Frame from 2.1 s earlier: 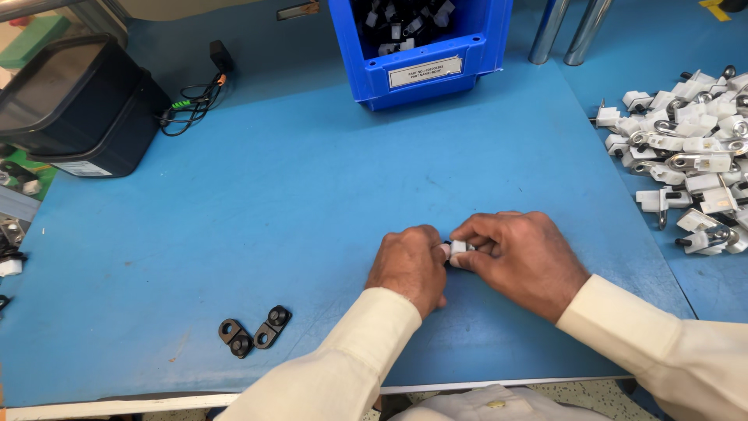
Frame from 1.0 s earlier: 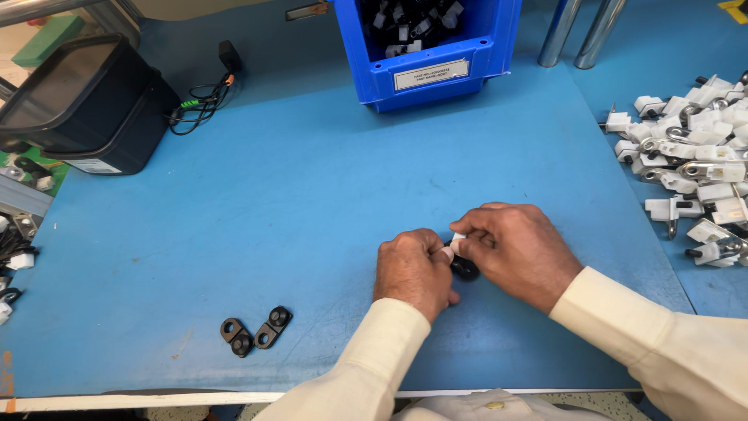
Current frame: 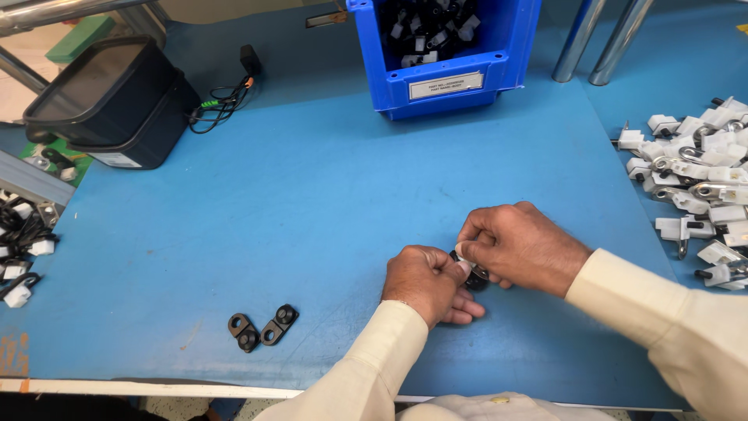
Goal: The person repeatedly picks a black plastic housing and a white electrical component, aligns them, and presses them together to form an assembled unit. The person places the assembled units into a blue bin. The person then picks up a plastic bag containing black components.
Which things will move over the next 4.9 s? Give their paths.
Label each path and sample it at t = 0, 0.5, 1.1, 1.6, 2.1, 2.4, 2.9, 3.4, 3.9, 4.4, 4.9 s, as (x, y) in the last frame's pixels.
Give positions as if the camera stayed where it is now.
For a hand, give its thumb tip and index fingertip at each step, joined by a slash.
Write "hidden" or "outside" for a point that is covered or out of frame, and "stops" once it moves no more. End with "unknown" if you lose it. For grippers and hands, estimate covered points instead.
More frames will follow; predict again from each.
black plastic housing: (473, 277) (457, 258) (479, 272) (481, 267) (473, 258) (469, 256) (470, 259) (480, 268) (486, 247) (490, 251) (493, 243)
white electrical component with metal tab: (463, 263) (461, 256) (466, 258) (475, 260) (464, 251) (468, 250) (460, 254) (472, 268) (490, 252) (494, 252) (498, 245)
left hand: (464, 261)/(469, 279) (473, 268)/(468, 281) (474, 269)/(456, 252) (481, 272)/(468, 251) (471, 263)/(458, 244) (476, 262)/(463, 242) (471, 265)/(453, 247) (476, 272)/(457, 261) (481, 255)/(486, 259) (493, 260)/(490, 257) (501, 253)/(498, 258)
right hand: (458, 245)/(467, 252) (457, 244)/(466, 248) (472, 239)/(484, 270) (485, 246)/(485, 261) (488, 252)/(480, 269) (487, 255)/(478, 265) (485, 252)/(474, 266) (482, 259)/(482, 269) (506, 243)/(505, 259) (511, 229)/(505, 245) (509, 235)/(505, 256)

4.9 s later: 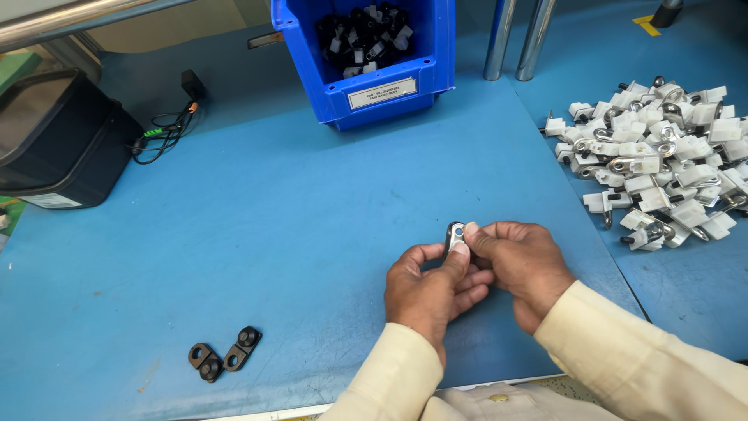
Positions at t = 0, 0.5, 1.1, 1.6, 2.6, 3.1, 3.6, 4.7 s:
black plastic housing: (453, 237) (452, 240) (459, 248) (463, 263) (465, 249) (462, 263) (471, 262) (468, 261)
white electrical component with metal tab: (458, 239) (457, 242) (463, 250) (467, 269) (468, 253) (470, 267) (468, 263) (467, 255)
left hand: (461, 245)/(460, 250) (457, 247)/(458, 254) (469, 254)/(461, 259) (478, 272)/(462, 272) (470, 258)/(461, 259) (471, 267)/(462, 269) (462, 266)/(464, 275) (469, 275)/(454, 250)
right hand: (467, 227)/(467, 248) (466, 230)/(464, 250) (476, 232)/(471, 251) (472, 235)/(472, 254) (488, 229)/(480, 251) (474, 247)/(467, 250) (479, 266)/(466, 249) (487, 245)/(475, 242)

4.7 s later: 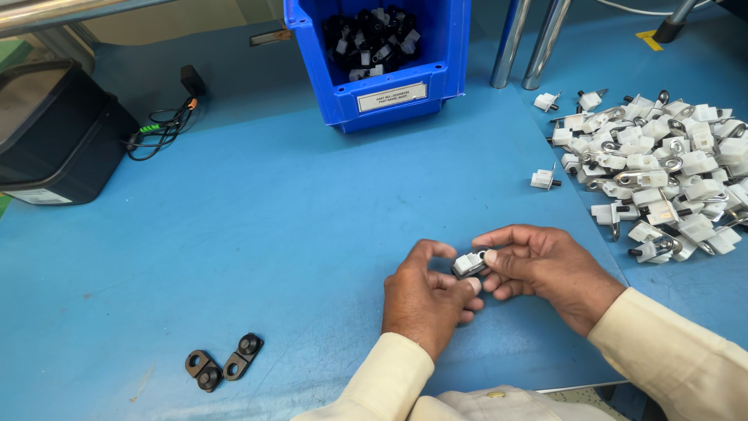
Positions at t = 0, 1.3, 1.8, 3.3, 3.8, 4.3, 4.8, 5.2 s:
black plastic housing: (203, 370) (216, 366) (212, 365) (323, 278) (326, 286) (330, 294) stops
black plastic housing: (242, 355) (242, 355) (242, 355) (332, 270) (363, 254) (473, 286) (490, 281) (487, 279)
white electrical component with metal tab: (543, 179) (543, 179) hidden (479, 235) (487, 230) (490, 246) (482, 255) (479, 259)
left hand: (471, 282)/(455, 257) (213, 357)/(191, 355) (218, 369)/(192, 362) (336, 283)/(321, 262) (350, 250)/(340, 248) (453, 276)/(452, 263) (468, 275)/(450, 275) (459, 276)/(450, 273)
right hand: (489, 253)/(476, 249) (571, 162)/(556, 222) (530, 185)/(537, 202) (473, 244)/(474, 224) (486, 244)/(487, 220) (487, 253)/(493, 233) (483, 265)/(487, 249) (481, 275)/(484, 248)

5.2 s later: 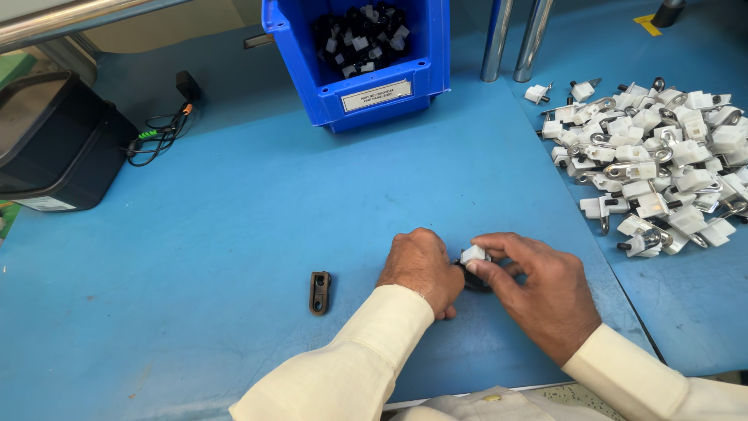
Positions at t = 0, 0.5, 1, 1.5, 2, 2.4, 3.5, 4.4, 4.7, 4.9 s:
black plastic housing: (472, 276) (462, 277) (472, 281) (472, 271) (469, 278) (469, 274) (458, 269) (462, 272) (454, 264) (454, 262)
white electrical component with metal tab: (473, 255) (470, 267) (467, 268) (468, 255) (467, 257) (465, 256) (460, 258) (455, 268) (447, 264) (449, 260)
left hand: (453, 272)/(445, 269) (443, 266)/(453, 270) (450, 258)/(448, 264) (489, 273)/(451, 287) (456, 262)/(458, 279) (475, 271)/(457, 286) (468, 270)/(463, 281) (466, 277)/(451, 261) (454, 275)/(441, 258) (458, 270)/(444, 253)
right hand: (475, 271)/(478, 244) (475, 282)/(474, 259) (472, 277)/(467, 253) (475, 260)/(464, 239) (466, 257)/(460, 246) (462, 257)/(464, 250) (456, 241)/(461, 249) (477, 264)/(473, 268) (480, 267)/(469, 262) (470, 256)/(469, 278)

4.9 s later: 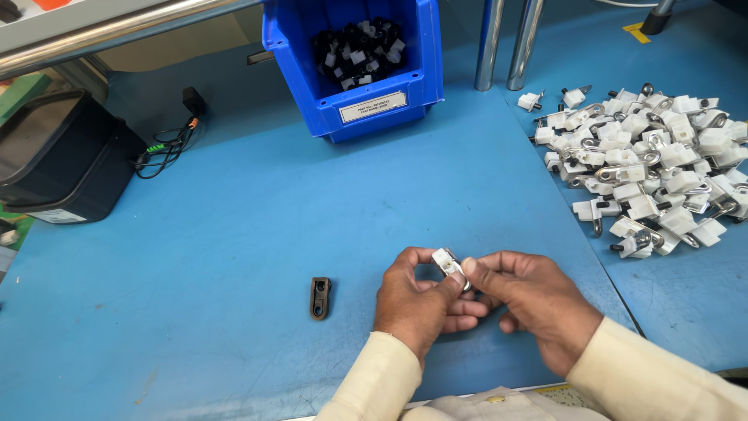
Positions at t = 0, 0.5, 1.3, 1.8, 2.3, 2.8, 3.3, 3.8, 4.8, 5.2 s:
black plastic housing: (455, 268) (455, 271) (454, 272) (460, 269) (464, 256) (461, 266) (464, 263) (464, 280) (469, 269) (465, 273)
white electrical component with metal tab: (449, 265) (449, 271) (455, 271) (462, 264) (467, 257) (466, 267) (466, 265) (470, 279) (469, 271) (471, 278)
left hand: (457, 275)/(444, 259) (460, 279)/(445, 262) (465, 281)/(445, 267) (446, 258)/(458, 271) (465, 262)/(461, 270) (469, 273)/(466, 272) (464, 270)/(457, 275) (475, 281)/(462, 286) (466, 274)/(458, 279) (477, 281)/(462, 280)
right hand: (469, 261)/(469, 283) (470, 262)/(468, 288) (469, 267)/(468, 278) (496, 235)/(487, 260) (481, 250)/(474, 265) (478, 253)/(474, 266) (478, 242)/(475, 267) (466, 252)/(470, 270) (487, 238)/(476, 256) (474, 250)/(477, 267)

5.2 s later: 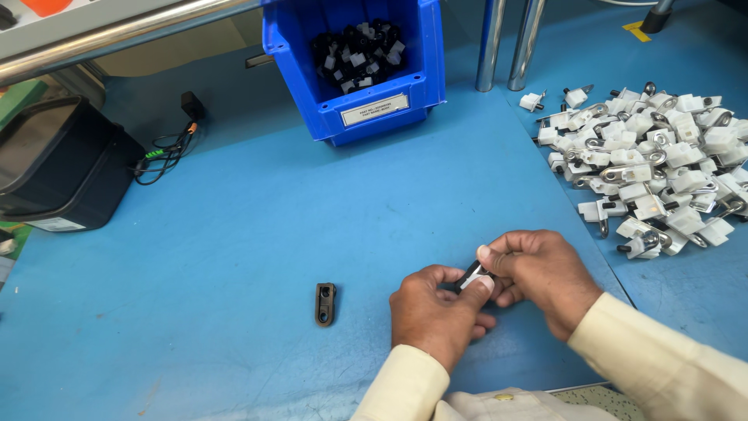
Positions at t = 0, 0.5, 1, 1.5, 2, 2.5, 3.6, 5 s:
white electrical component with metal tab: (476, 280) (472, 271) (472, 269) (465, 268) (466, 272) (465, 270) (472, 276) hidden
left hand: (482, 283)/(466, 282) (472, 272)/(467, 284) (475, 274)/(468, 281) (472, 269)/(461, 275) (474, 272)/(464, 280) (469, 275)/(464, 278) (473, 290)/(466, 271) (335, 304)/(315, 283)
right hand: (477, 251)/(481, 269) (492, 238)/(489, 269) (488, 241)/(482, 271) (482, 250)/(477, 265) (475, 262)/(477, 273) (490, 277)/(480, 273) (488, 281)/(475, 262) (605, 212)/(614, 185)

